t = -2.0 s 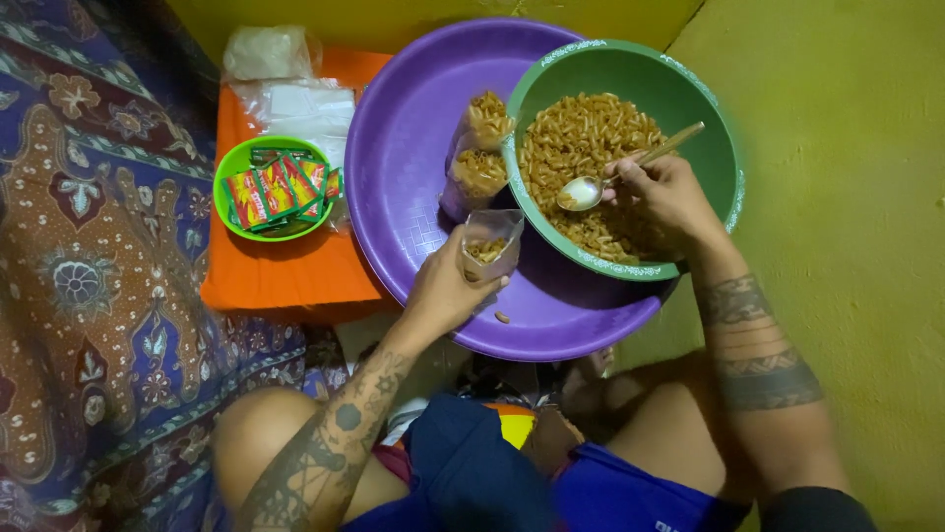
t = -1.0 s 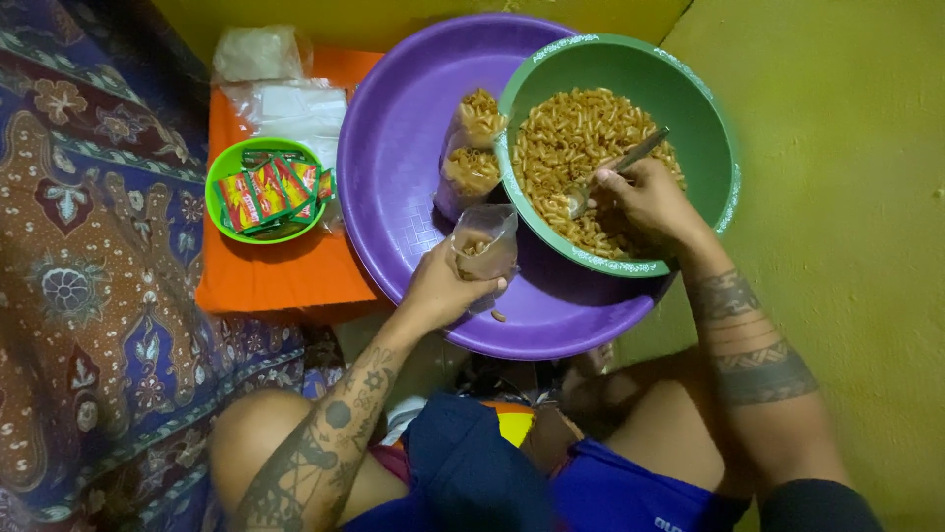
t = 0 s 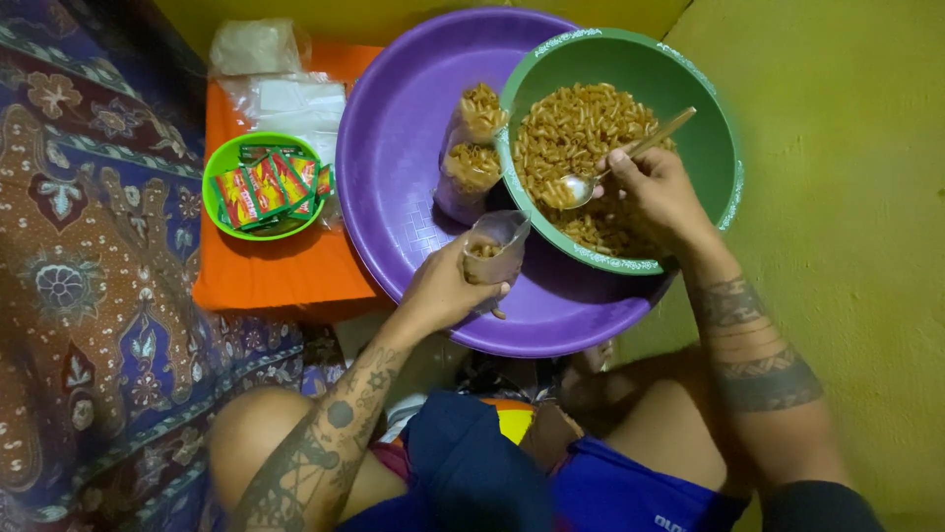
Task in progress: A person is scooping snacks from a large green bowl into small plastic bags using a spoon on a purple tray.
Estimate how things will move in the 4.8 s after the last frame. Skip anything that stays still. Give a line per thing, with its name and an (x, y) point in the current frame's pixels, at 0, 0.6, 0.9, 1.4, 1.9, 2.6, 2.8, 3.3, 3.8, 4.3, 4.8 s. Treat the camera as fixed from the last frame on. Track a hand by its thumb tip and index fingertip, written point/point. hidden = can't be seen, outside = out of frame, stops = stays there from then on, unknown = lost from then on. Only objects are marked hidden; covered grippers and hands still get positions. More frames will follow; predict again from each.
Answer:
metal spoon: (620, 160) (603, 178) (570, 216) (526, 256) (558, 234) (537, 246) stops
small clear plastic snack bag: (495, 250) (501, 262) (501, 259) (495, 273) (523, 259) (519, 267) (521, 268) (522, 267) (523, 265) (522, 269) (514, 262)
left hand: (505, 293)/(496, 249) (505, 309)/(497, 268) (505, 307)/(498, 263) (487, 312)/(487, 243) (469, 276)/(478, 276) (517, 249)/(522, 241) (511, 256)/(517, 248) (507, 273)/(517, 265) (511, 278)/(519, 271) (520, 269)/(510, 255) (514, 290)/(507, 253)
right hand: (615, 152)/(603, 165) (595, 166)/(575, 182) (549, 214)/(543, 216) (530, 253)/(510, 248) (541, 231)/(538, 234) (531, 250)/(526, 250) (526, 240)/(525, 244) stops

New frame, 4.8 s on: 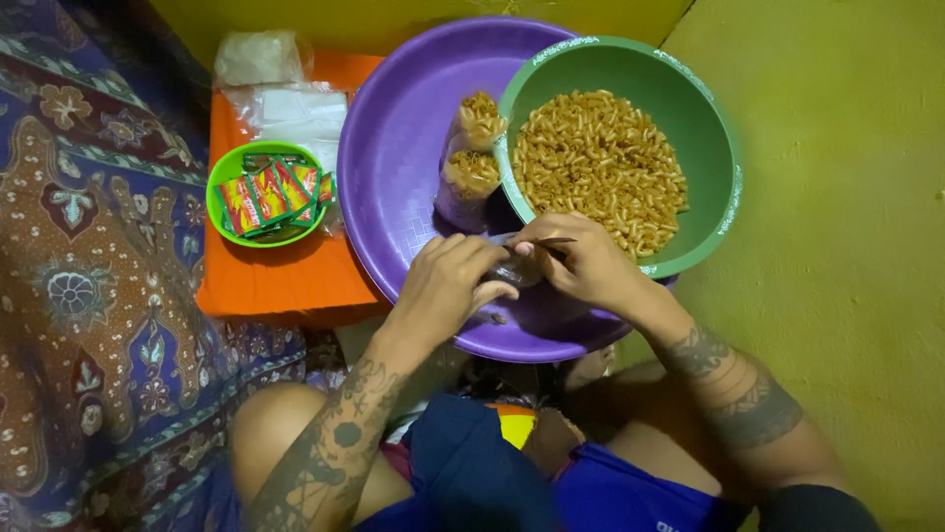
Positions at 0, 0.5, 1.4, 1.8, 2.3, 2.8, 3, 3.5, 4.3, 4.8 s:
metal spoon: (537, 245) (532, 251) (524, 272) (528, 259) (524, 256) (523, 254) (524, 253) (524, 255) (534, 254) (527, 262)
small clear plastic snack bag: (514, 265) (507, 265) (492, 276) (492, 265) (490, 265) (492, 264) (491, 263) (493, 265) stops
left hand: (514, 293)/(508, 256) (498, 264)/(507, 238) (507, 307)/(492, 237) (492, 284)/(486, 242) (493, 277)/(484, 241) (493, 281)/(485, 239) (493, 282)/(485, 240) (492, 286)/(487, 240) (486, 297)/(489, 243) (496, 287)/(486, 229)
right hand: (526, 249)/(518, 246) (525, 255)/(515, 249) (518, 274)/(507, 272) (517, 264)/(506, 250) (523, 258)/(515, 250) (523, 254)/(513, 248) (523, 253)/(512, 251) (526, 251)/(512, 250) (542, 248)/(526, 253) (533, 258)/(516, 257)

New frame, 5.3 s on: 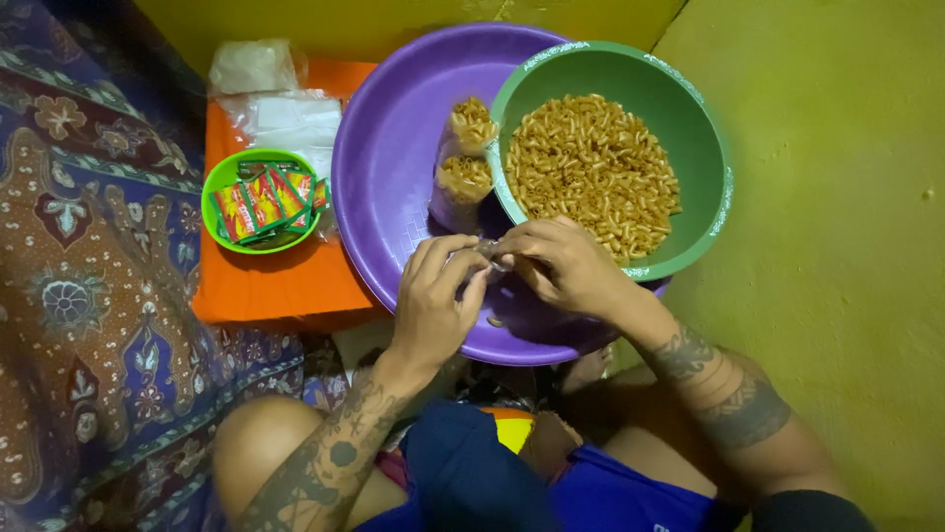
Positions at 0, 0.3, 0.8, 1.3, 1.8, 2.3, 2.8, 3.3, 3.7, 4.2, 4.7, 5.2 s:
metal spoon: (514, 256) (513, 252) (514, 269) (552, 238) (621, 151) (611, 164) (610, 165) (619, 164) (542, 233) (526, 249) (537, 250) (528, 252)
small clear plastic snack bag: (490, 262) (485, 260) (482, 279) (496, 274) (468, 248) (340, 207) (404, 220) (484, 255) stops
left hand: (485, 269)/(484, 266) (474, 261)/(476, 260) (504, 307)/(474, 237) (527, 322)/(517, 259) (513, 297)/(496, 246) (406, 244)/(355, 201) (465, 260)/(420, 219) (482, 288)/(464, 251) (482, 291)/(469, 255) (483, 296)/(471, 260) (489, 303)/(473, 265) (493, 298)/(481, 262)
right hand: (513, 259)/(498, 254) (511, 256)/(503, 252) (517, 261)/(500, 266) (539, 238)/(524, 242) (638, 144)/(611, 143) (609, 161)/(604, 163) (623, 151)/(609, 160) (631, 150)/(615, 157) (541, 228)/(533, 225) (515, 244)/(502, 236) (521, 247)/(507, 245) (517, 253)/(503, 251)

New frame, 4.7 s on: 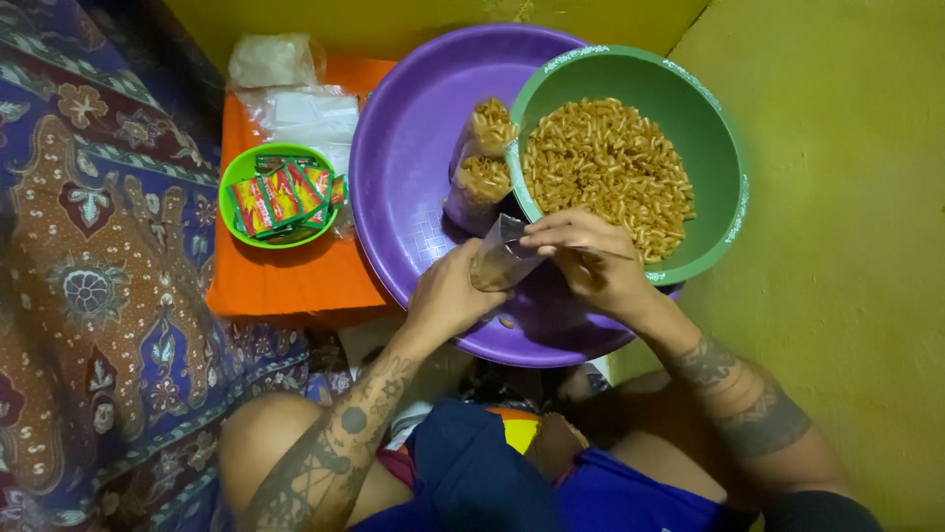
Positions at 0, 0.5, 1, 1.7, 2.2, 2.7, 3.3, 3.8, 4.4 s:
left hand: (503, 300)/(488, 261) (508, 295)/(497, 259) (525, 324)/(521, 249) (504, 277)/(489, 246) (508, 276)/(489, 245) (509, 280)/(493, 245) (506, 285)/(496, 249) stops
right hand: (539, 244)/(525, 242) (535, 251)/(521, 247) (539, 255)/(530, 257) (569, 240)/(555, 230) (566, 238)/(552, 235) (541, 257)/(530, 254) (542, 260)/(529, 259) (545, 255)/(532, 253) (543, 248)/(537, 247)

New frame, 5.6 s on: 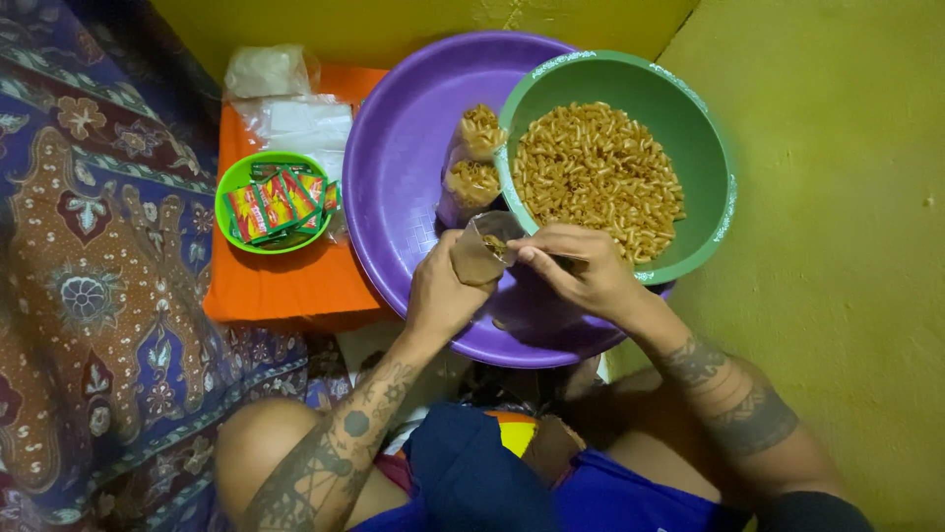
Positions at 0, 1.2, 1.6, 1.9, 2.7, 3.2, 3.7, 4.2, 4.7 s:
metal spoon: (534, 254) (637, 166) (671, 136) (656, 153) (632, 165) (567, 188) (534, 253) stops
small clear plastic snack bag: (484, 248) (453, 226) (331, 149) (318, 149) (498, 274) (489, 260) (476, 252) (481, 252) (485, 253)
left hand: (495, 281)/(479, 247) (488, 267)/(474, 239) (399, 191)/(385, 172) (388, 203)/(375, 170) (497, 335)/(510, 297) (482, 322)/(497, 282) (499, 299)/(496, 249) (492, 296)/(487, 247) (493, 284)/(479, 237)
right hand: (524, 251)/(510, 248) (661, 154)/(611, 151) (685, 126)/(663, 128) (650, 147)/(640, 172) (652, 135)/(619, 161) (575, 169)/(549, 198) (528, 250)/(510, 245) (527, 262)/(514, 250) (519, 267)/(505, 260)

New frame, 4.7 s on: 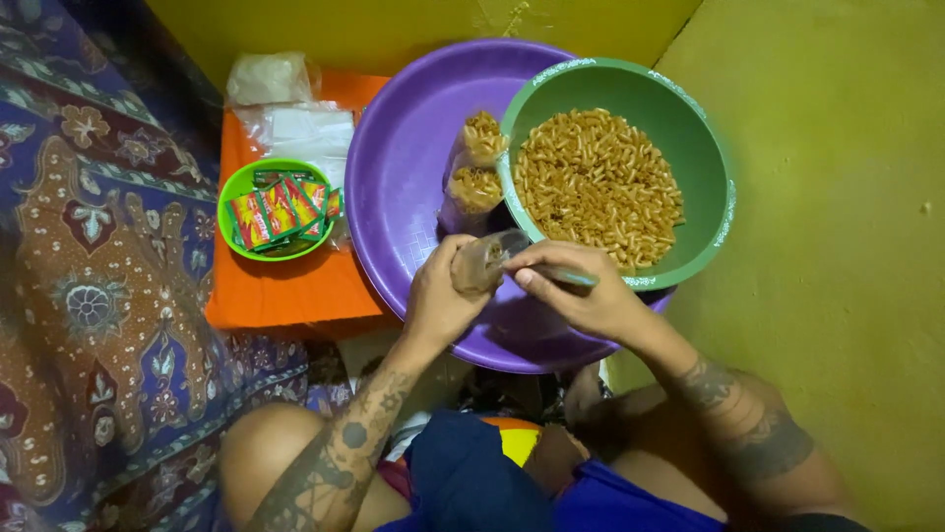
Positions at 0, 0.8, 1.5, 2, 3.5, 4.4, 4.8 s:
metal spoon: (537, 267) (554, 254) (549, 262) (563, 266) (538, 284) (532, 292) (565, 258)
small clear plastic snack bag: (486, 262) (485, 263) (487, 264) (489, 267) (500, 275) stops
left hand: (493, 292)/(480, 246) (492, 288)/(478, 248) (494, 287)/(481, 250) (497, 297)/(488, 254) (488, 307)/(492, 270) (477, 303)/(488, 263) (486, 297)/(489, 263)
right hand: (519, 277)/(505, 270) (533, 255)/(520, 252) (539, 265)/(520, 256) (537, 264)/(517, 255) (510, 285)/(498, 280) (507, 288)/(487, 284) (540, 248)/(518, 238)

